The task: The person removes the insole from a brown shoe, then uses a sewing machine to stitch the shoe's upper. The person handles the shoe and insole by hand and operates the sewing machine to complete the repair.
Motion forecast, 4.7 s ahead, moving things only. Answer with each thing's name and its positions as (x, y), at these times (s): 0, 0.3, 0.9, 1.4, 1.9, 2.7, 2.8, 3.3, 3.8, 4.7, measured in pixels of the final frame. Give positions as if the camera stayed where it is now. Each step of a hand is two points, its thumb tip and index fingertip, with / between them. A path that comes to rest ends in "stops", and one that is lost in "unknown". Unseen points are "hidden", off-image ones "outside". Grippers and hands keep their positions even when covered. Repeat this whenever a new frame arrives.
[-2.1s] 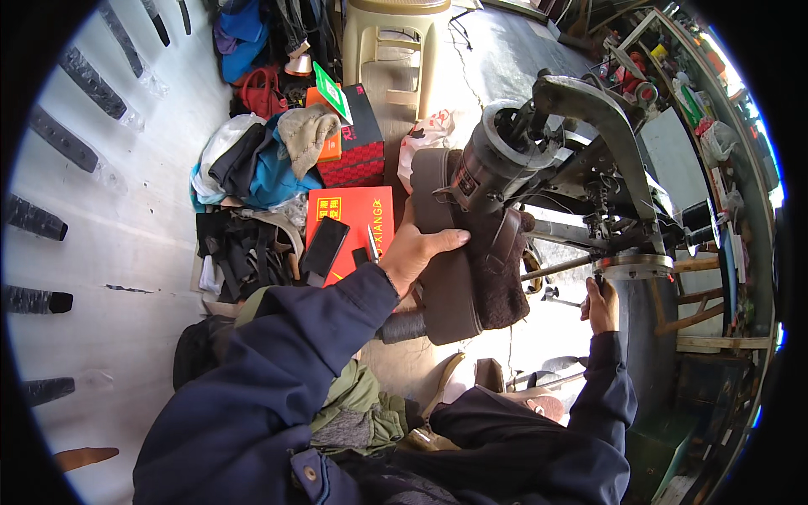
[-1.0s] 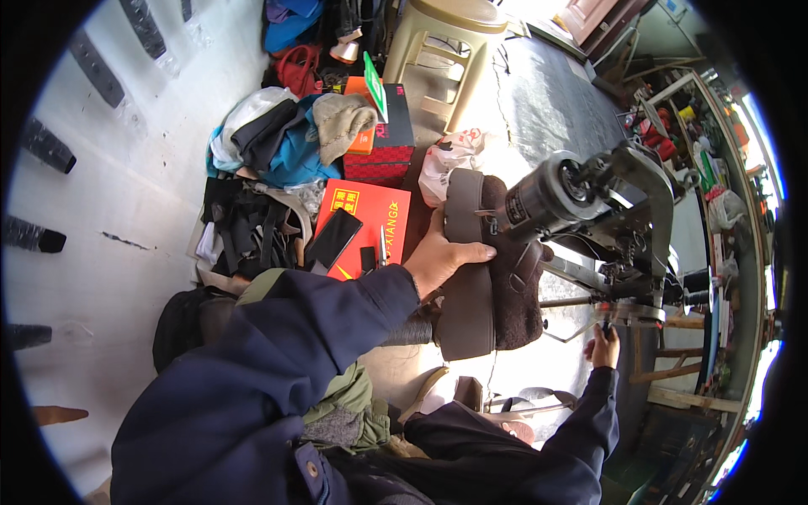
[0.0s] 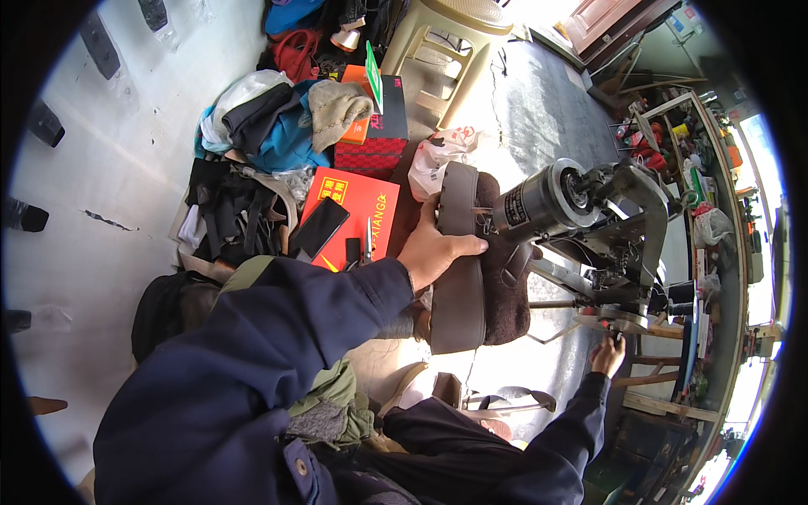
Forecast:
left hand: (483, 244)/(450, 200) (481, 242)/(450, 193) (483, 240)/(447, 194) (480, 238)/(452, 196) (472, 230)/(448, 192) (476, 231)/(452, 193) (475, 231)/(451, 192) (476, 236)/(482, 190) (450, 238)/(451, 233) (460, 197)/(430, 175)
right hand: (610, 333)/(609, 335) (611, 327)/(606, 333) (628, 329)/(625, 334) (600, 326)/(598, 330) (571, 325)/(570, 331) (506, 266)/(499, 252) (503, 267)/(498, 251) (506, 268)/(496, 249) (505, 267)/(496, 251) (533, 284)/(522, 267)

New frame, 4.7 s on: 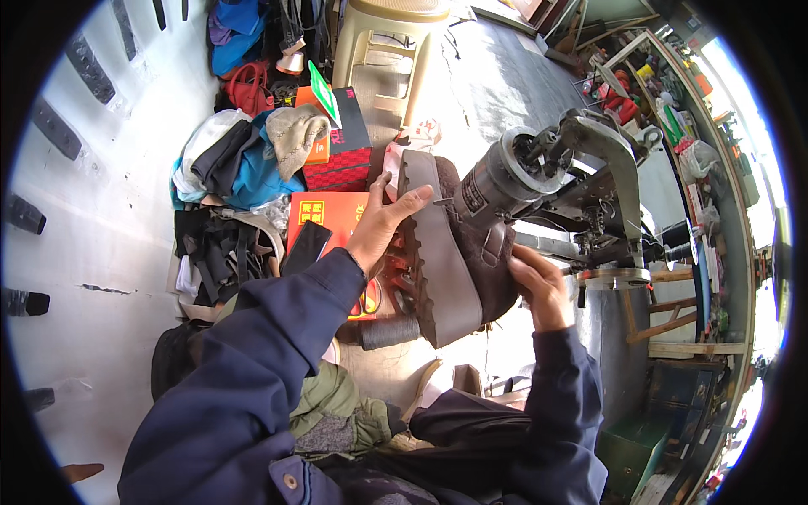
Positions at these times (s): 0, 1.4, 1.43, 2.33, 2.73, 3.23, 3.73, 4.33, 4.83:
left hand: (425, 194)/(396, 177) (410, 195)/(382, 182) (410, 193)/(381, 180) (418, 189)/(383, 178) (420, 189)/(381, 179) (421, 184)/(402, 180) (433, 182)/(419, 182) (436, 183)/(416, 180) (438, 185)/(412, 177)
right hand: (520, 262)/(507, 247) (615, 291)/(614, 289) (625, 291)/(624, 288) (571, 293)/(569, 298) (616, 293)/(617, 294) (539, 271)/(525, 267) (492, 244)/(483, 234) (493, 244)/(480, 235) (506, 246)/(491, 241)

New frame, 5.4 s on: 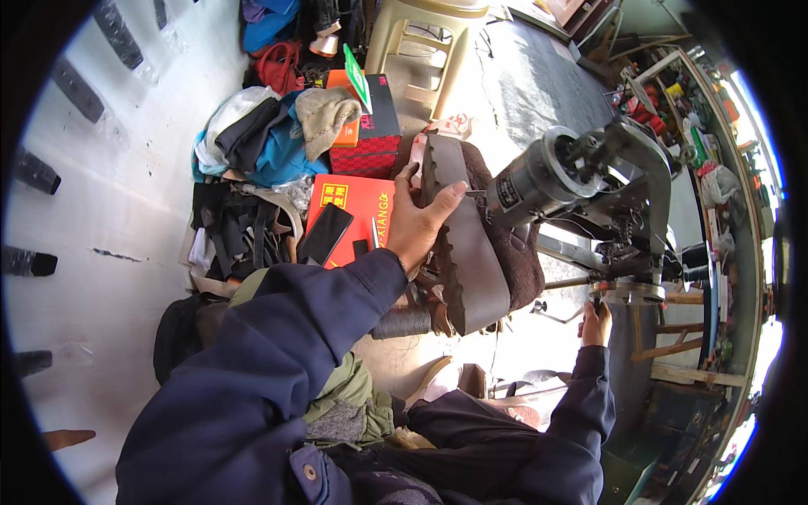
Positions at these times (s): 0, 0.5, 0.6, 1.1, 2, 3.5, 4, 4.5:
left hand: (461, 186)/(423, 167) (458, 178)/(424, 166) (458, 177)/(421, 164) (462, 176)/(422, 163) (476, 179)/(436, 160) (484, 181)/(463, 170) (483, 187)/(460, 174) (482, 192)/(453, 175)
right hand: (585, 301)/(587, 307) (640, 305)/(641, 305) (610, 305)/(609, 308) (638, 307)/(638, 307) (537, 235)/(540, 220) (652, 306)/(652, 305) (655, 301)/(652, 304) (636, 296)/(632, 303)

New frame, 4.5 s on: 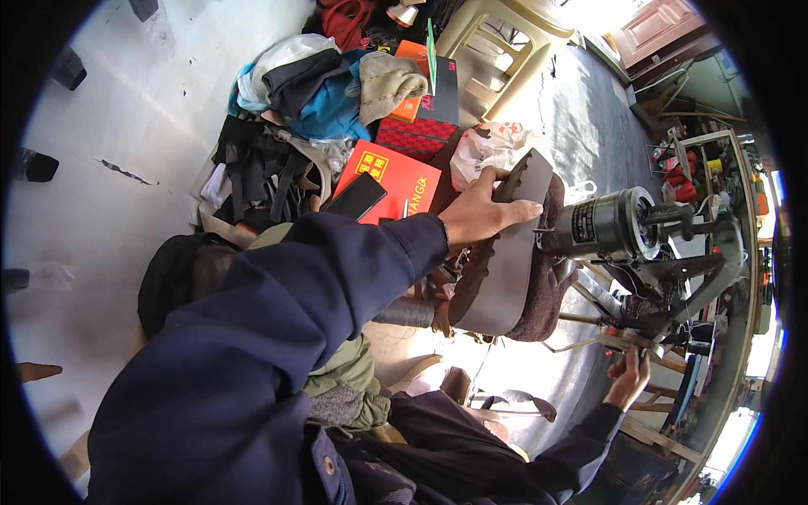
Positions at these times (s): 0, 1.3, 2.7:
left hand: (538, 210)/(506, 183) (534, 220)/(501, 185) (521, 169)/(491, 161)
right hand: (633, 349)/(628, 353) (639, 358)/(639, 354) (592, 342)/(590, 349)

